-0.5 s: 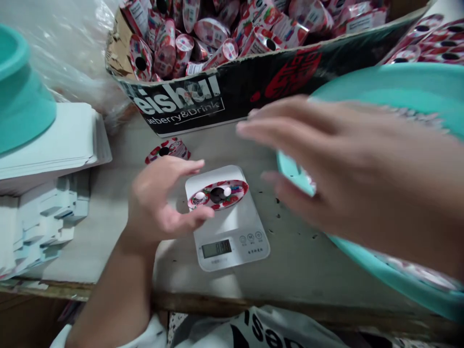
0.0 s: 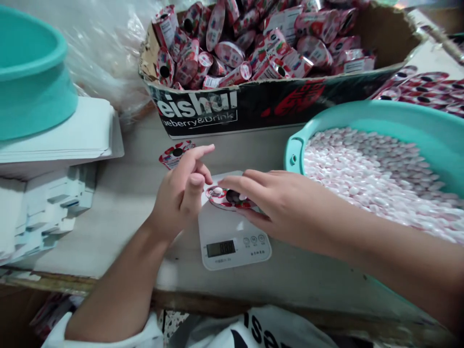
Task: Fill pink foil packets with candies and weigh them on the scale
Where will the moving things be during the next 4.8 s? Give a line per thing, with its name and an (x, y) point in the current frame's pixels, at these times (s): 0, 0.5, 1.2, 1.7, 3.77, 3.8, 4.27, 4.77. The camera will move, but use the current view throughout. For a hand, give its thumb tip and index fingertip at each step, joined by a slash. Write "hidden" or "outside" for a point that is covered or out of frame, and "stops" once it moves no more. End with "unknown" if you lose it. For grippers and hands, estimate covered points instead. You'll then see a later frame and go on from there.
pink foil candy packet: (233, 199) (253, 187) (265, 172) (259, 177) outside outside (416, 160) (388, 157)
left hand: (197, 177)/(212, 149) (204, 171)/(203, 146) (212, 173)/(209, 150) (213, 169)/(207, 151) (403, 179)/(386, 98) (424, 188)/(428, 108) (419, 170)/(392, 144) (361, 175)/(376, 148)
right hand: (245, 203)/(221, 183) (263, 198)/(236, 169) (272, 186)/(287, 183) (270, 190)/(279, 189) (363, 170)/(348, 159) (363, 170)/(348, 159) (413, 146)/(384, 119) (388, 204)/(353, 152)

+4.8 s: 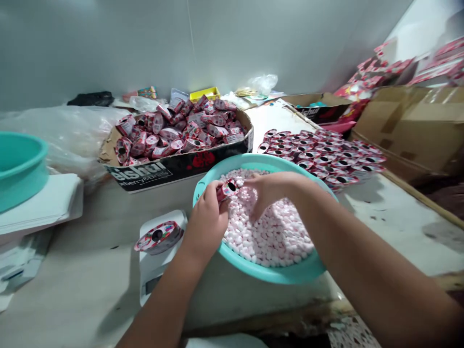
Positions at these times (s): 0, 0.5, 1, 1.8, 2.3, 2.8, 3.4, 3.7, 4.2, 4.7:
right hand: (256, 215)/(243, 185) (258, 205)/(254, 193) (235, 192)/(235, 179) (255, 222)/(254, 207) (240, 195)/(244, 185) (228, 187)/(235, 181) (238, 200)/(236, 191) (235, 194)/(235, 187) (234, 193)/(223, 189) (234, 183)/(228, 187)

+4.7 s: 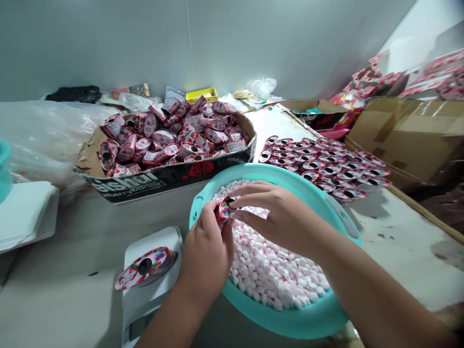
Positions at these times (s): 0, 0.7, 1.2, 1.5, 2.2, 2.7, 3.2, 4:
right hand: (239, 206)/(231, 208) (258, 223)/(251, 213) (248, 191)/(248, 187) (232, 199)/(230, 193) (242, 193)/(241, 200) (237, 195)/(233, 198) (233, 198)/(234, 205) (242, 201)/(231, 173)

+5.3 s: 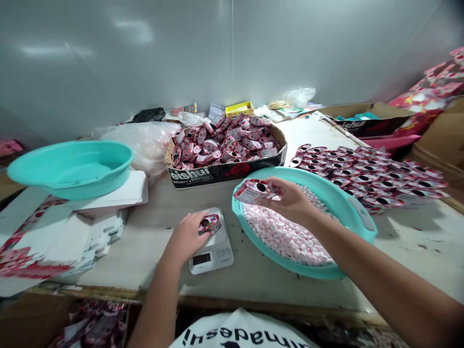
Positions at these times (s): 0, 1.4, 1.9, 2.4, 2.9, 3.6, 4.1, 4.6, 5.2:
pink foil candy packet: (256, 191) (181, 227) (181, 227) (194, 223) (274, 200) (267, 202) stops
pink foil candy packet: (208, 225) hidden hidden hidden (415, 246) stops
left hand: (207, 231)/(211, 213) (244, 222)/(233, 204) (167, 218)/(163, 223) (200, 234)/(191, 219) (276, 208)/(268, 197) (269, 211)/(267, 199) stops

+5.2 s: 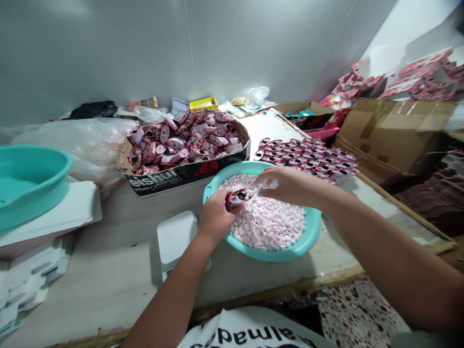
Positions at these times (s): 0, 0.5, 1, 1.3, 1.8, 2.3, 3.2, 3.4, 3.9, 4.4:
pink foil candy packet: (238, 199) (232, 201) (234, 201) (235, 198) (238, 198) (166, 229) (171, 234) (171, 234) (177, 230) (234, 196)
left hand: (240, 205)/(236, 196) (239, 205)/(236, 196) (239, 205)/(236, 195) (239, 205)/(236, 197) (240, 205)/(236, 195) (177, 232)/(164, 223) (135, 251)/(119, 241) (135, 251)/(118, 241) (182, 240)/(170, 224) (237, 204)/(237, 187)
right hand: (258, 192)/(254, 185) (247, 197)/(241, 203) (250, 197)/(237, 193) (252, 194)/(242, 189) (261, 193)/(250, 185) (252, 203)/(246, 198) (250, 213)/(250, 210) (251, 213)/(252, 211) (252, 218)/(252, 214) (249, 214)/(249, 213)

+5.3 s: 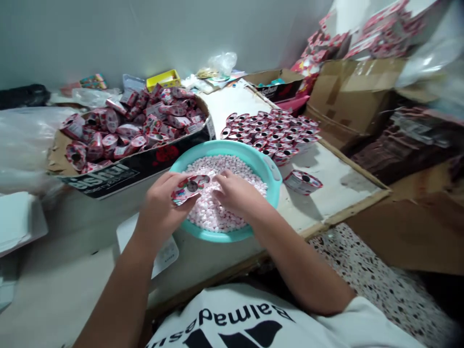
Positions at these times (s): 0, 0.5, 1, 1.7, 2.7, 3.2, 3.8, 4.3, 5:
pink foil candy packet: (190, 189) (191, 190) (194, 192) (185, 179) (209, 150) (206, 147) (206, 146) (207, 151) (209, 149)
left hand: (196, 193)/(196, 178) (206, 192)/(197, 180) (204, 195)/(199, 183) (195, 186)/(186, 172) (205, 162)/(199, 140) (195, 161)/(193, 134) (198, 161)/(194, 134) (200, 164)/(196, 139) (198, 164)/(196, 138)
right hand: (215, 190)/(214, 186) (277, 178)/(271, 172) (272, 173)/(273, 177) (192, 160)/(192, 174) (207, 140)/(213, 135) (207, 146)/(208, 136) (205, 142)/(206, 136) (207, 146)/(206, 144) (205, 149)/(207, 148)

